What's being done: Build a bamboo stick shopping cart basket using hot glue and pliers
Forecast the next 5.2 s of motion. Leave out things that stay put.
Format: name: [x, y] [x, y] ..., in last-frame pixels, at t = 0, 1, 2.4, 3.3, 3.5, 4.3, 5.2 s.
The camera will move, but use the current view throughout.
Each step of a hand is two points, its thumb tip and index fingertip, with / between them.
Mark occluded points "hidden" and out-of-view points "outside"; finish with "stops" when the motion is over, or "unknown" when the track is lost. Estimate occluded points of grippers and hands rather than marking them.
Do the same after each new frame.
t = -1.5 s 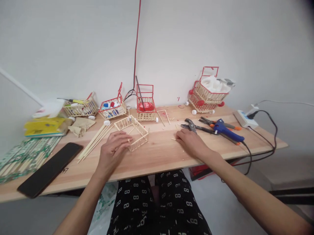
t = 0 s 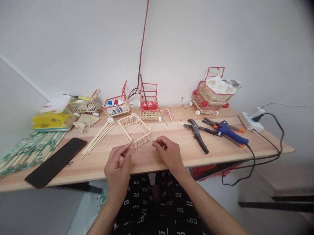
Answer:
blue hot glue gun: [227, 130] [227, 130] [226, 137] [201, 146] [200, 147] [201, 146] [220, 126]
short bamboo stick piece: [154, 143] [158, 150] [166, 145] [167, 146] [167, 146] [167, 146] [171, 149]
left hand: [130, 152]/[132, 146] [158, 155]/[159, 148] [167, 145]/[168, 146] [166, 147]/[169, 148] [167, 148]/[169, 148] [166, 147]/[168, 148] [169, 150]/[173, 152]
right hand: [155, 143]/[154, 145] [160, 153]/[159, 155] [222, 143]/[213, 146] [200, 154]/[205, 168] [199, 154]/[203, 166] [200, 155]/[207, 168] [221, 136]/[219, 125]

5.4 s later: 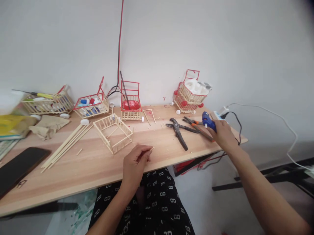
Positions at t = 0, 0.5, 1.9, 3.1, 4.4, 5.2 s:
unpainted bamboo basket frame: [113, 133] [113, 133] [113, 133] [113, 131] [131, 132] [133, 134]
short bamboo stick piece: [152, 149] [149, 147] [150, 152] [141, 145] [142, 133] [142, 134]
left hand: [150, 151]/[153, 150] [149, 149]/[147, 149] [147, 162]/[145, 161] [114, 140]/[117, 143] [125, 137]/[123, 146] [129, 139]/[127, 149]
right hand: [207, 127]/[209, 122] [212, 129]/[213, 126] [151, 155]/[150, 155] [145, 148]/[143, 148] [148, 133]/[145, 135] [146, 134]/[145, 139]

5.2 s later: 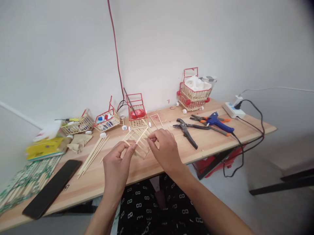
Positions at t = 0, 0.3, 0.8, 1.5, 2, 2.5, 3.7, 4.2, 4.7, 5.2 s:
unpainted bamboo basket frame: [138, 140] [139, 140] [135, 138] [131, 138] [132, 139] [130, 140] stops
blue hot glue gun: [215, 121] [215, 121] [215, 121] [215, 121] [215, 121] [223, 115] [176, 145] stops
left hand: [134, 145]/[135, 153] [135, 146]/[136, 153] [129, 145]/[130, 151] [125, 146]/[126, 149] [127, 148]/[128, 153] [127, 148]/[128, 153] [134, 148]/[135, 155] [132, 150]/[133, 155] stops
right hand: [150, 138]/[150, 142] [150, 140]/[150, 140] [156, 141]/[154, 141] [189, 130]/[187, 126] [225, 128]/[226, 121] [222, 119]/[227, 121] [174, 153]/[173, 162] [172, 152]/[174, 163] [171, 154]/[171, 160] [172, 153]/[170, 159]

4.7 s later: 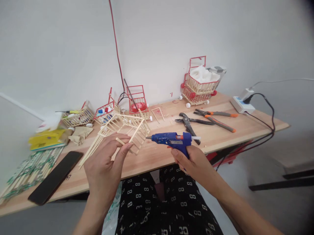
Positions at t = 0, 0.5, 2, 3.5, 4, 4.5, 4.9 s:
unpainted bamboo basket frame: [126, 132] [126, 132] [119, 131] [131, 145] [127, 142] [129, 134] [140, 131]
blue hot glue gun: [175, 141] [176, 140] [174, 147] [164, 124] [205, 109] [207, 114] [209, 114]
left hand: [129, 143]/[131, 150] [129, 145]/[131, 151] [121, 147]/[125, 150] [133, 165]/[134, 165] [124, 150]/[126, 155] [120, 140]/[123, 143] [128, 134]/[131, 136]
right hand: [172, 149]/[171, 155] [172, 148]/[170, 154] [171, 156]/[175, 166] [164, 136]/[179, 141] [204, 114]/[208, 112] [211, 114]/[213, 110] [180, 111]/[173, 109]

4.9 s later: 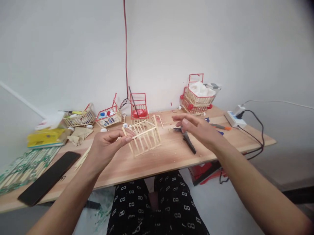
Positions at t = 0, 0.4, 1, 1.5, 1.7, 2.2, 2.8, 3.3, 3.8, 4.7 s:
unpainted bamboo basket frame: [143, 136] [148, 137] [145, 135] [148, 128] [149, 129] [147, 132] [144, 136] stops
left hand: [132, 138]/[134, 139] [139, 135]/[139, 138] [133, 126]/[138, 128] [120, 141]/[125, 140] [128, 141]/[134, 139] [141, 138]/[143, 138] [149, 138]/[148, 137] [149, 139]/[147, 140] [149, 139]/[148, 137] [150, 139]/[149, 137]
right hand: [180, 120]/[173, 118] [163, 125]/[157, 125] [158, 122]/[158, 127] [164, 119]/[162, 124] [166, 120]/[163, 125] [163, 125]/[160, 129] [159, 129]/[157, 134] stops

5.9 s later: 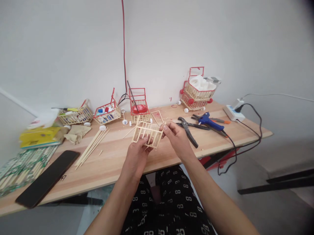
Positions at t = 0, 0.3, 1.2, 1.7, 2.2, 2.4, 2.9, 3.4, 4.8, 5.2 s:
unpainted bamboo basket frame: [148, 134] [148, 134] [148, 135] [151, 136] [150, 139] [151, 139] [154, 141] [155, 141] [164, 146] [165, 146]
thin bamboo stick: [129, 133] [129, 133] [129, 133] [129, 133] [129, 133] [129, 133] [129, 133] [129, 133] [142, 119] [169, 116]
left hand: [150, 137]/[149, 136] [150, 137]/[149, 137] [146, 140]/[150, 138] [148, 147]/[149, 141] [152, 140]/[153, 139] [153, 140]/[155, 140] [157, 142]/[157, 143] [158, 143]/[156, 143] [147, 122]/[145, 122] [162, 117]/[164, 119]
right hand: [164, 126]/[162, 131] [164, 126]/[162, 132] [164, 127]/[163, 133] [168, 128]/[166, 133] [166, 130]/[165, 136] [168, 130]/[167, 136] [171, 132]/[169, 137] [172, 133]/[171, 138] [180, 148]/[179, 154] [181, 154]/[180, 159]

